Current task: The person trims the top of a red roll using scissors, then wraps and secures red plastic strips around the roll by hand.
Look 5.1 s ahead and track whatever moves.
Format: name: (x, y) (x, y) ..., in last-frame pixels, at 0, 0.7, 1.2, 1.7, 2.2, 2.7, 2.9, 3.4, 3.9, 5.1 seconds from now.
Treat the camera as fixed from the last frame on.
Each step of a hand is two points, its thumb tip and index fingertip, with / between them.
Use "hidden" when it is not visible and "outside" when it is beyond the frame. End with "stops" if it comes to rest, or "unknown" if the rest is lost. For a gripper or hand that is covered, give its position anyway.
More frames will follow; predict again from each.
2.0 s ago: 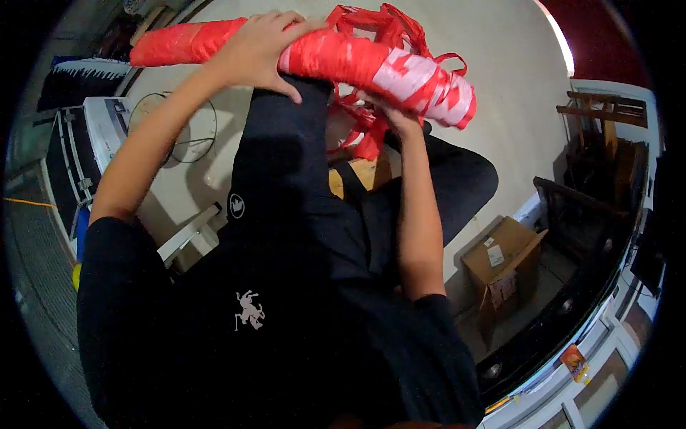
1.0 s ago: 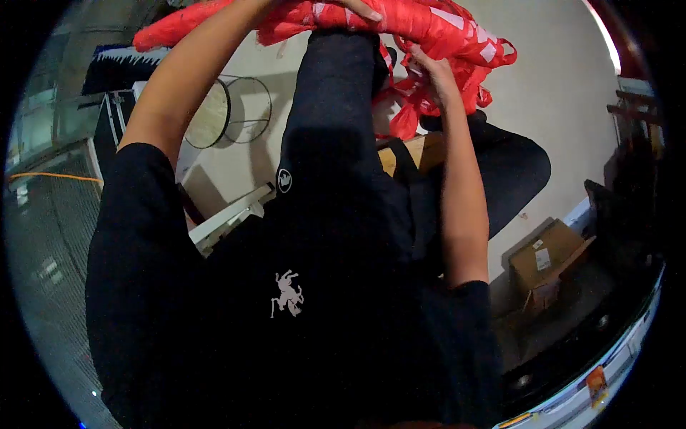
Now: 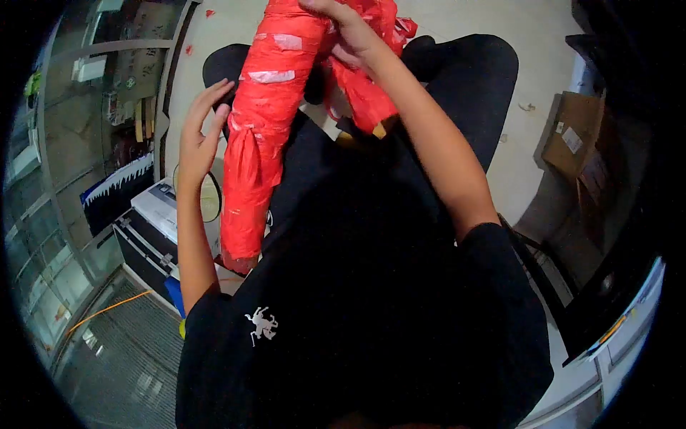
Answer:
red plastic-wrapped roll: (270, 91) (251, 108) (260, 154) (250, 129) (237, 110) (263, 99) (240, 101) (255, 110) (229, 98) (222, 106)
loose red plastic strips: (362, 86) (367, 74) (362, 84) (345, 70) (359, 29) (373, 34) (362, 24) (350, 27) (336, 36) (328, 30)
left hand: (222, 107)/(227, 82) (270, 142)/(223, 97) (228, 155)/(293, 130) (278, 151)/(240, 115) (216, 160)/(272, 113) (270, 164)/(248, 107) (276, 154)/(228, 106) (203, 142)/(290, 126) (268, 149)/(204, 130) (232, 108)/(231, 102)
right hand: (303, 0)/outside (283, 31)/(282, 21) (295, 30)/(273, 30) (263, 56)/(253, 31) (252, 59)/outside (267, 37)/(264, 29) (258, 51)/(269, 43) (257, 62)/(262, 59) (211, 112)/(221, 105) (249, 81)/(262, 90)

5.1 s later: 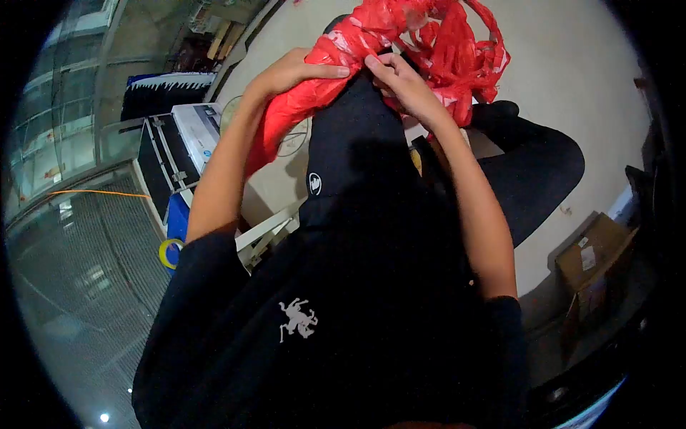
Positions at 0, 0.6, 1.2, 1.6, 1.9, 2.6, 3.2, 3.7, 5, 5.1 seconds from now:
red plastic-wrapped roll: (332, 66) (346, 70) (324, 69) (339, 73) (345, 66) (338, 77) (358, 87) (341, 80) (345, 51) (351, 49)
loose red plastic strips: (459, 59) (455, 57) (424, 40) (438, 65) (454, 63) (435, 53) (442, 72) (441, 64) stops
left hand: (343, 73)/(339, 67) (312, 90)/(279, 56) (323, 128)/(306, 96) (285, 88)/(313, 119) (292, 110)/(268, 64) (268, 128)/(321, 135) (319, 164)/(292, 103) (268, 123)/(322, 138) (326, 104)/(309, 93) (326, 103)/(314, 87)
right hand: (371, 59)/(373, 74) (366, 51)/(379, 65) (357, 58)/(360, 63) (370, 58)/(382, 62) (378, 51)/(391, 62) (380, 64)/(386, 65) (385, 65)/(399, 68) (388, 67)/(383, 71) (361, 65)/(368, 74) (366, 69)/(367, 72)

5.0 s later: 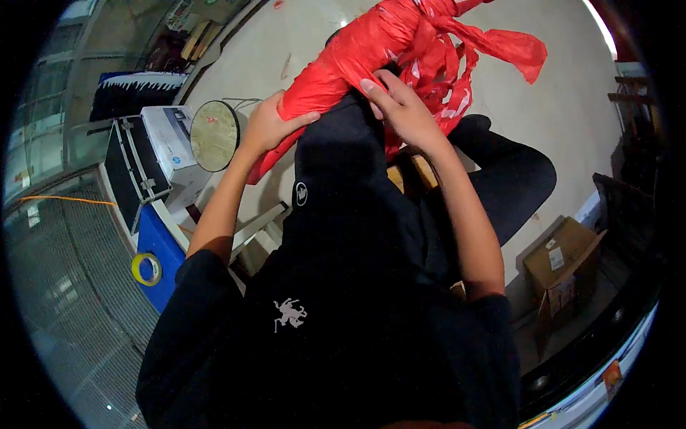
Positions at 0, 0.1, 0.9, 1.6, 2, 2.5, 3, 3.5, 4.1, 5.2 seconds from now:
red plastic-wrapped roll: (343, 64) (349, 63) (346, 59) (357, 42) (360, 59) (371, 50) (331, 65) (344, 50) (334, 55) (336, 99)
loose red plastic strips: (439, 86) (440, 82) (445, 85) (443, 91) (445, 101) (450, 106) (424, 99) (426, 100) (420, 111) (418, 118)
left hand: (316, 117)/(296, 103) (317, 116)/(303, 98) (298, 65)/(312, 120) (306, 86)/(306, 42) (324, 97)/(326, 43) (320, 104)/(305, 48) (298, 77)/(302, 73) (324, 108)/(287, 65) (323, 105)/(291, 68) (314, 175)/(291, 130)
right hand: (364, 82)/(366, 90) (368, 86)/(365, 88) (374, 68)/(380, 61) (366, 76)/(381, 75) (365, 86)/(376, 83) (355, 82)/(379, 80) (362, 65)/(359, 80) (348, 76)/(363, 80) (358, 93)/(363, 100) (353, 85)/(367, 82)

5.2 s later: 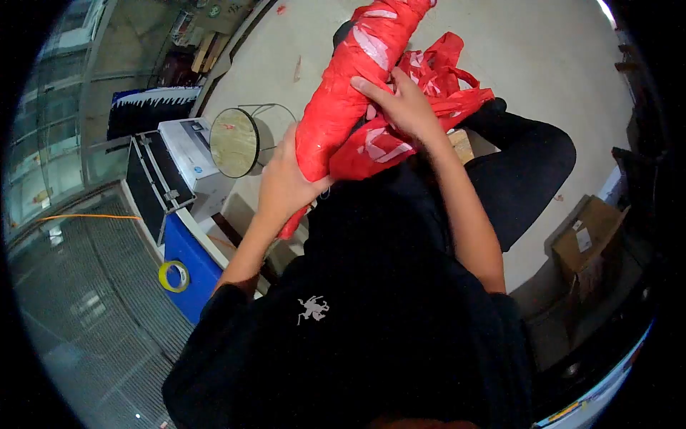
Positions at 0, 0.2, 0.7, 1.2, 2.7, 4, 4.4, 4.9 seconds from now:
red plastic-wrapped roll: (345, 91) (334, 103) (341, 91) (321, 86) (338, 92) outside outside hidden
loose red plastic strips: (429, 102) (423, 99) (399, 125) (413, 113) (446, 73) (601, 143) (591, 30) (551, 30)
left hand: (332, 168)/(305, 126) (317, 171)/(309, 134) (282, 144)/(275, 121) (306, 156)/(302, 122) (313, 162)/(328, 133) unknown
right hand: (360, 75)/(374, 71) (364, 87)/(366, 90) (364, 93)/(377, 90) (430, 119)/(433, 105) (353, 87)/(361, 106) (446, 10)/outside (612, 48)/(597, 28) (523, 38)/(508, 8)

